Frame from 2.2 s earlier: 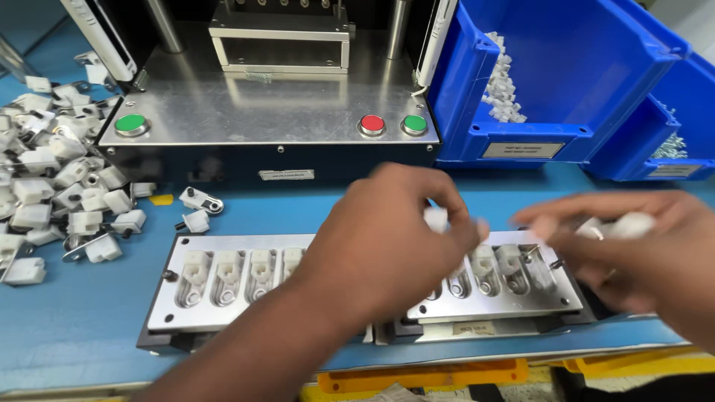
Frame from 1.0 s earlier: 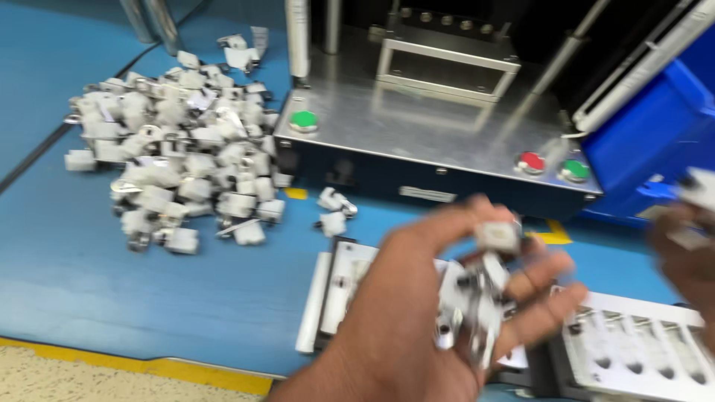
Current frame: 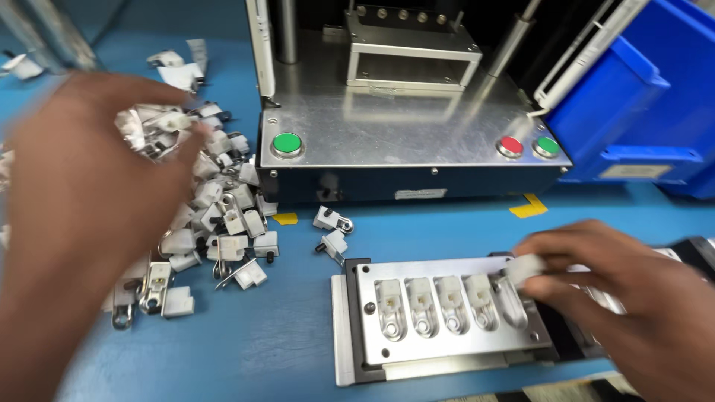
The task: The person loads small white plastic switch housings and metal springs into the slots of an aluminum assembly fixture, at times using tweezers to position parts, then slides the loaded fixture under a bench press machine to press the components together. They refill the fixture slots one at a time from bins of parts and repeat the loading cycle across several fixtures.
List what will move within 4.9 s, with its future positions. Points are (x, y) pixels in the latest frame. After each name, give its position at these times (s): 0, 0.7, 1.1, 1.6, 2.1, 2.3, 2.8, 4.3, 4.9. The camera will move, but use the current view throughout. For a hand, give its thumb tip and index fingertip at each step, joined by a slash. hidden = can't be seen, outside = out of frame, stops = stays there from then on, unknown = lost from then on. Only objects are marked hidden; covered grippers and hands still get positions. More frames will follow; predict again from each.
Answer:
bunch of white switch housings with metal tabs: (406, 306) (374, 306) (354, 245) (75, 110) hidden hidden hidden hidden hidden
bunch of white switch housings with metal tabs: (508, 281) (549, 266) (540, 220) (102, 129) hidden hidden hidden hidden hidden
handful of small white plastic caps: hidden hidden hidden hidden hidden hidden (711, 118) outside (702, 342)
left hand: (214, 157)/(200, 124) (407, 259)/(382, 233) (373, 204)/(379, 209) (66, 86)/(114, 65) (210, 110)/(189, 106) (430, 185)/(400, 179) (660, 145)/(695, 135) outside (710, 276)/(712, 282)
right hand: (530, 277)/(521, 250) (506, 250)/(475, 232) (526, 192)/(492, 183) (606, 152)/(574, 141) (550, 135)/(542, 138) (549, 110)/(541, 104) outside/(685, 104) outside (710, 245)/(690, 228)

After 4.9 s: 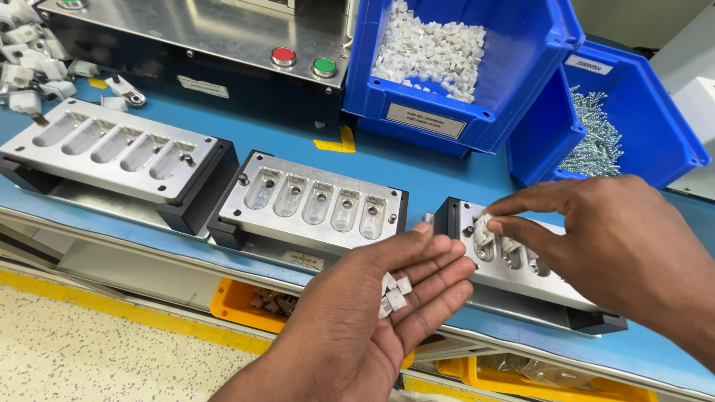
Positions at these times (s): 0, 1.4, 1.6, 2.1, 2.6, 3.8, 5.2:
handful of small white plastic caps: (392, 294) (469, 307) (444, 300) (420, 294) (417, 283) hidden hidden
small white plastic cap: hidden hidden (529, 224) (507, 231) stops
left hand: (417, 225)/(441, 245) (502, 249)/(519, 261) (465, 241)/(488, 254) (443, 232)/(466, 247) (437, 218)/(462, 235) (535, 304)/(539, 322) (528, 257)/(528, 290)
right hand: (496, 228)/(498, 214) (539, 262)/(532, 244) (534, 233)/(538, 224) (525, 235)/(523, 229) (515, 240)/(523, 231) (575, 324)/(556, 306) (551, 302)/(547, 277)

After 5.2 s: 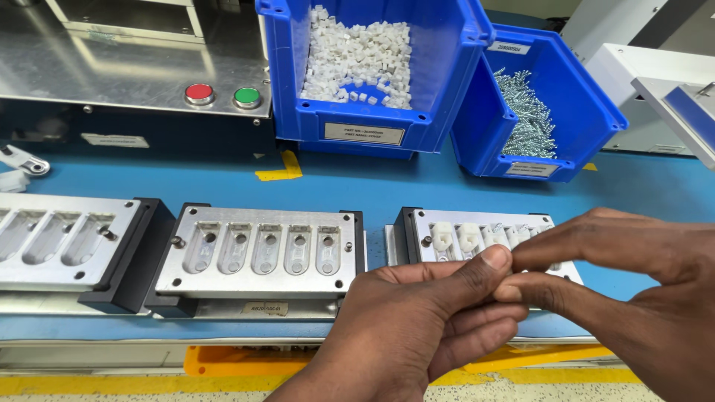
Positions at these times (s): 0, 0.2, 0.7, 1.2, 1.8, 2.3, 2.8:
handful of small white plastic caps: hidden hidden (430, 322) (424, 312) (441, 275) (448, 294) (455, 313)
small white plastic cap: hidden hidden (504, 218) (494, 230) stops
small white plastic cap: hidden hidden hidden hidden (440, 259) (486, 243) (521, 231)
left hand: (490, 253)/(497, 282) (482, 256)/(495, 288) (456, 255)/(473, 280) (445, 249)/(464, 265) (402, 182)/(453, 220) (491, 259)/(497, 270) (479, 250)/(496, 275)
right hand: (520, 288)/(512, 264) (516, 284)/(508, 264) (508, 228)/(521, 218) (501, 237)/(514, 226) (478, 248)/(469, 225) (521, 269)/(509, 254) (531, 235)/(535, 219)

